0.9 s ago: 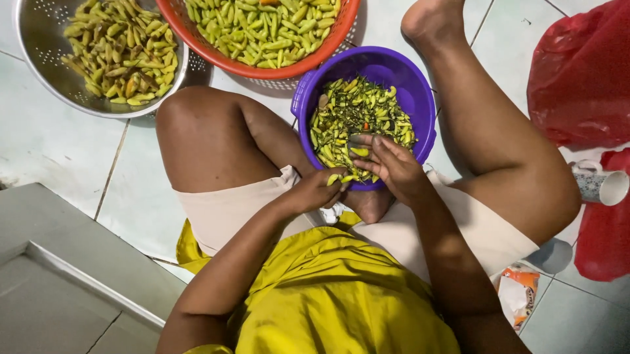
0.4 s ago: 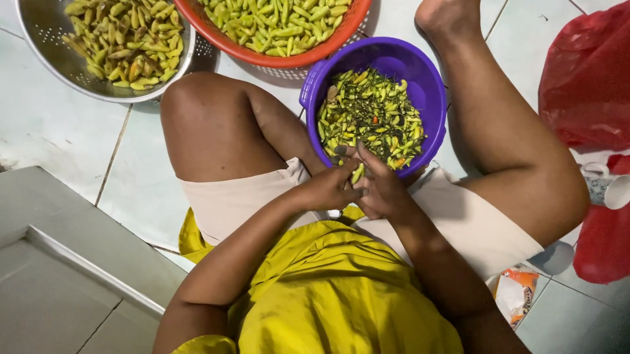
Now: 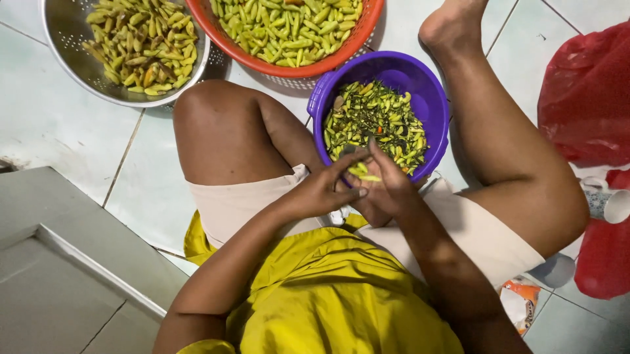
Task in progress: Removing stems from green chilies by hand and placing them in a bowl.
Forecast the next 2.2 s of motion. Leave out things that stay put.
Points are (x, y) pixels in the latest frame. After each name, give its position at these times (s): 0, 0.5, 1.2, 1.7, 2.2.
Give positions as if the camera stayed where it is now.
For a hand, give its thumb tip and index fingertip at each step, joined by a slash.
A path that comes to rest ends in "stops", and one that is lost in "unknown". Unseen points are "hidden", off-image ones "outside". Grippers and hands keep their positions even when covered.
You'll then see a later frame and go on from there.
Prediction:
left hand: (359, 193)/(366, 151) (312, 159)/(316, 122) (315, 156)/(323, 124) (317, 156)/(327, 128) (321, 156)/(330, 127)
right hand: (376, 137)/(346, 144) (348, 114)/(345, 103) (378, 144)/(379, 129) (345, 156)/(347, 148) (359, 157)/(359, 150)

